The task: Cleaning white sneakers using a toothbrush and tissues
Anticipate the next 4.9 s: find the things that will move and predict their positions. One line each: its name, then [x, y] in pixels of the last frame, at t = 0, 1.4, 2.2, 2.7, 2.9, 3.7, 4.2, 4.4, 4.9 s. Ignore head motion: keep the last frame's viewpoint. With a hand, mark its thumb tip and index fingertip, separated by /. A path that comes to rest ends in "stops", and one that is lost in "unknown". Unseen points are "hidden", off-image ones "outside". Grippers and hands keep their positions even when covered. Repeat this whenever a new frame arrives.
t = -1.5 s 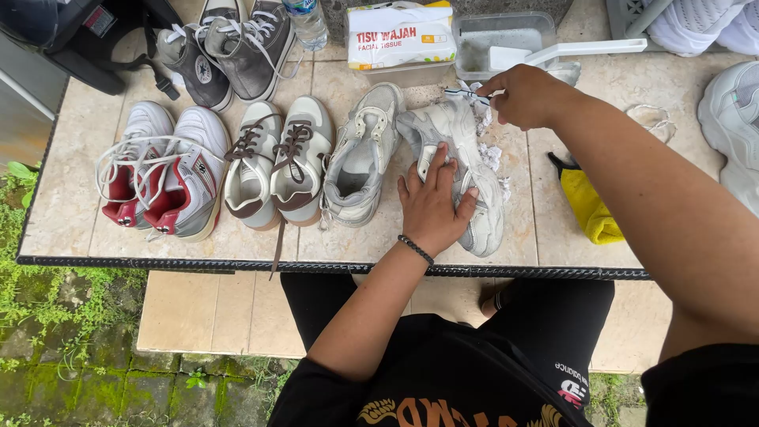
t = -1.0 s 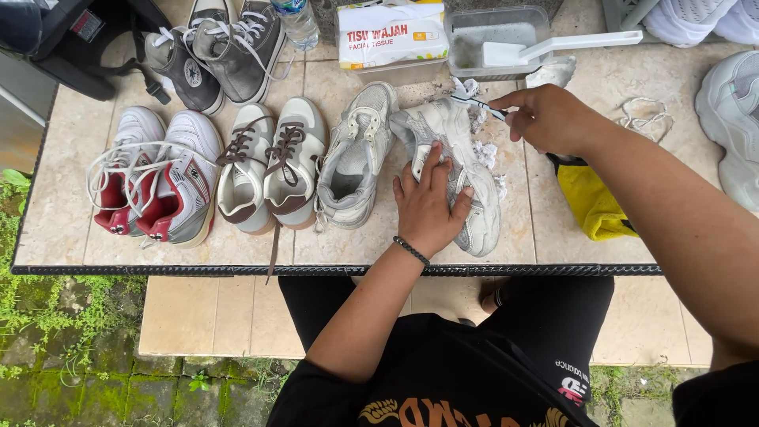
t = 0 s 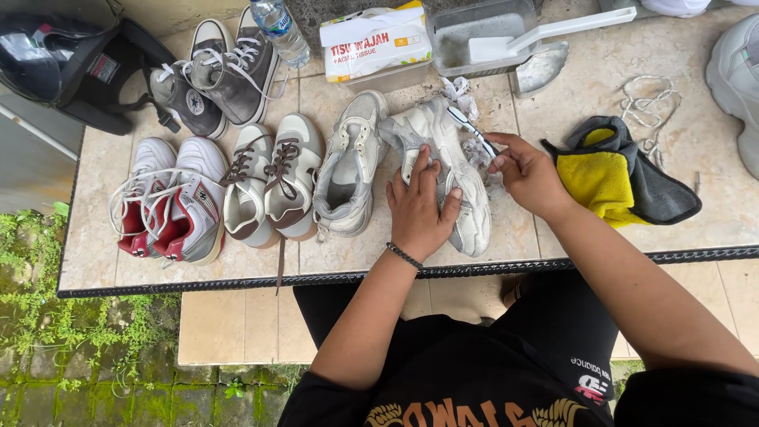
blue and white toothbrush: [479, 136] [477, 128] [476, 137] [474, 132] [478, 140] [486, 165] [469, 152] [467, 138] [499, 173]
left hand: [457, 194]/[438, 171] [457, 194]/[439, 169] [458, 195]/[439, 169] [459, 196]/[442, 170] [453, 197]/[441, 169] [451, 201]/[441, 174] [450, 199]/[439, 175] [452, 199]/[440, 174] [432, 184]/[431, 180]
right hand: [500, 158]/[488, 138] [498, 148]/[483, 129] [501, 158]/[484, 140] [499, 148]/[482, 128] [508, 167]/[487, 142] [513, 187]/[491, 164] [507, 169]/[478, 151] [497, 153]/[472, 134] [532, 204]/[512, 176]

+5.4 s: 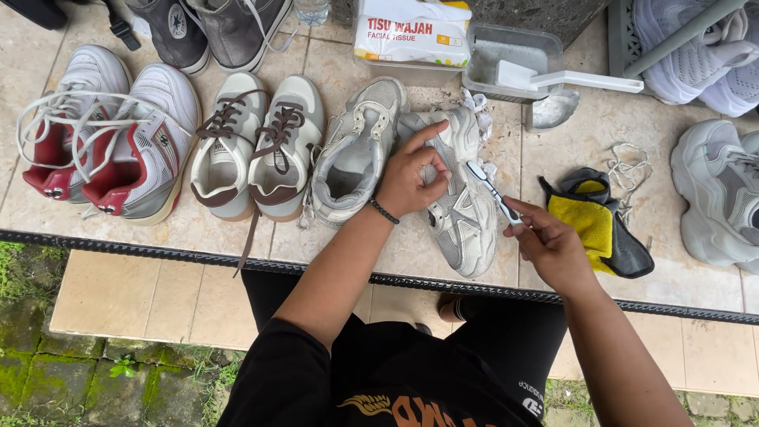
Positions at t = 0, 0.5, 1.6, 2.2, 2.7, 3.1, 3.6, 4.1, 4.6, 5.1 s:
blue and white toothbrush: [496, 195] [481, 186] [545, 138] [612, 137] [592, 147] [567, 146] [524, 123] stops
crumpled white tissue piece: hidden hidden [499, 206] [499, 206] [499, 206] [499, 206] [501, 210] [507, 192] [493, 113] [462, 116]
left hand: [447, 173]/[442, 174] [439, 171]/[440, 161] [432, 174]/[443, 146] stops
right hand: [517, 229]/[509, 200] [520, 223]/[509, 196] [525, 175]/[522, 147] [534, 170]/[540, 141] [539, 189]/[552, 161] [534, 183]/[550, 155] [497, 219]/[497, 202] [500, 198]/[507, 181] [482, 117]/[494, 107] [457, 118]/[459, 116]

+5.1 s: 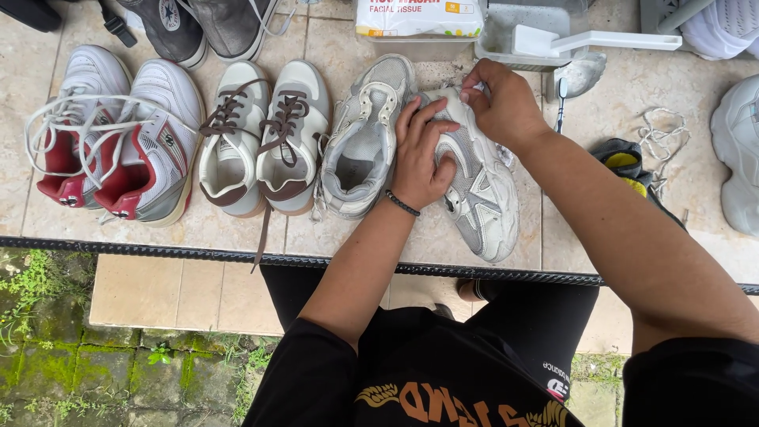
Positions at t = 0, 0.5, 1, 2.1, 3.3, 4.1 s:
crumpled white tissue piece: [472, 91] [471, 87] [447, 81] [468, 79] [483, 82] [484, 89]
right hand: [467, 93]/[469, 91] [462, 93]/[465, 83] [442, 84]/[451, 83] [466, 79]/[467, 76] [483, 85]/[484, 81] [475, 95]/[480, 87]

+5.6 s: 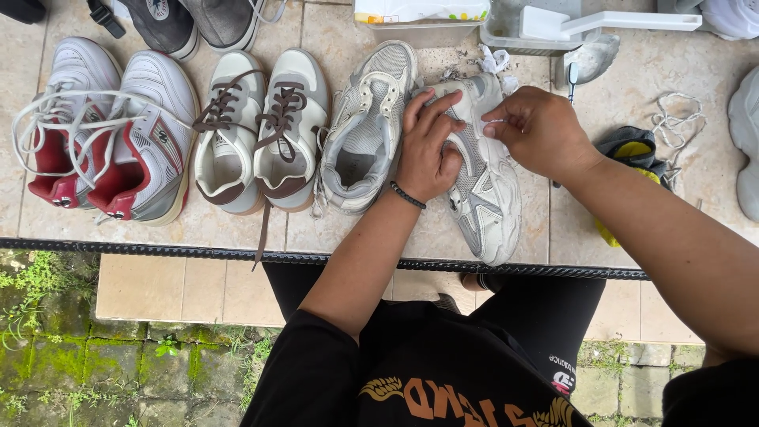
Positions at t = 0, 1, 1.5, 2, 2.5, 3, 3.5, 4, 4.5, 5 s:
crumpled white tissue piece: [491, 123] [481, 94] [481, 101] [488, 136] [482, 108] [498, 83] [494, 133] [491, 86] [493, 91] [506, 115]
right hand: [487, 125]/[490, 117] [476, 100]/[481, 87] [476, 107]/[477, 94] [488, 136]/[485, 127] [484, 113]/[475, 104] [496, 87]/[494, 79] [498, 138]/[492, 127] [490, 87]/[480, 83] [483, 96]/[481, 89] [498, 122]/[497, 116]

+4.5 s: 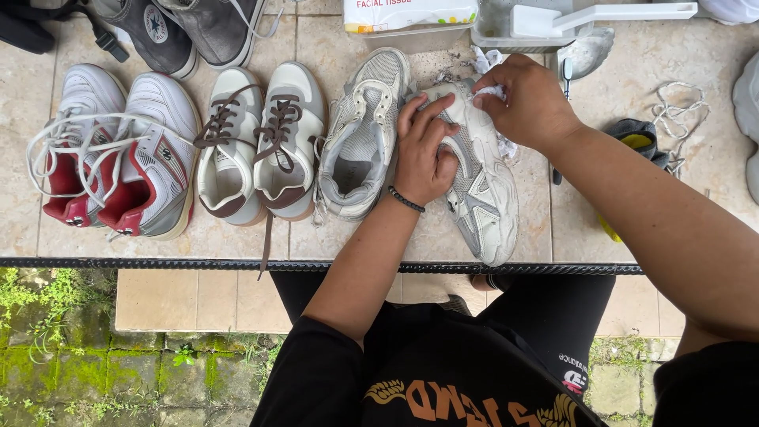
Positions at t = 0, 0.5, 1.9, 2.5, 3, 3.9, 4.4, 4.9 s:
crumpled white tissue piece: [487, 91] [500, 115] [497, 126] [496, 140] [494, 144] [484, 130] [489, 135] [489, 137]
right hand: [477, 97]/[475, 91] [493, 122]/[492, 116] [489, 131]/[489, 121] [485, 145]/[485, 138] [485, 147]/[485, 140] [475, 136]/[479, 126] [487, 136]/[488, 131] [484, 139]/[481, 135]

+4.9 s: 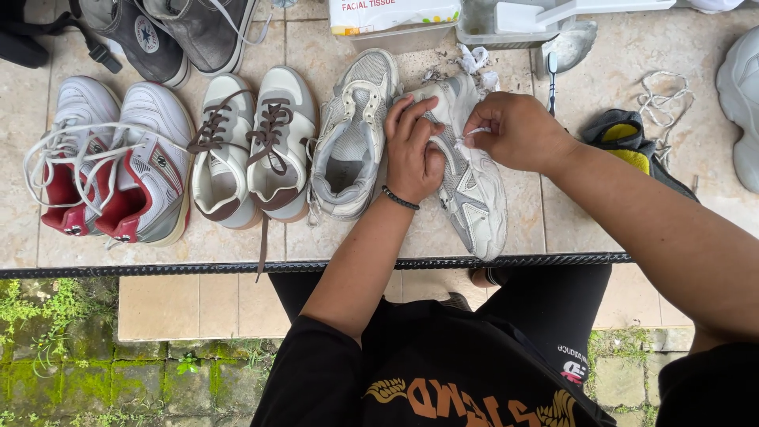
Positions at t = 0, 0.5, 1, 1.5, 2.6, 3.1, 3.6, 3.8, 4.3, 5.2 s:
crumpled white tissue piece: [476, 132] [484, 131] hidden hidden hidden hidden [516, 113] stops
crumpled white tissue piece: hidden hidden [494, 137] [491, 138] [474, 147] [470, 149] [469, 166] [471, 171] [481, 183] [465, 164]
right hand: [471, 134]/[468, 130] [477, 143]/[479, 133] [525, 110]/[522, 111] [500, 135]/[499, 127] [480, 135]/[481, 128] [475, 148]/[478, 138] [471, 171]/[474, 165] [473, 174]/[477, 171] [482, 185]/[488, 181] [471, 173]/[476, 169]

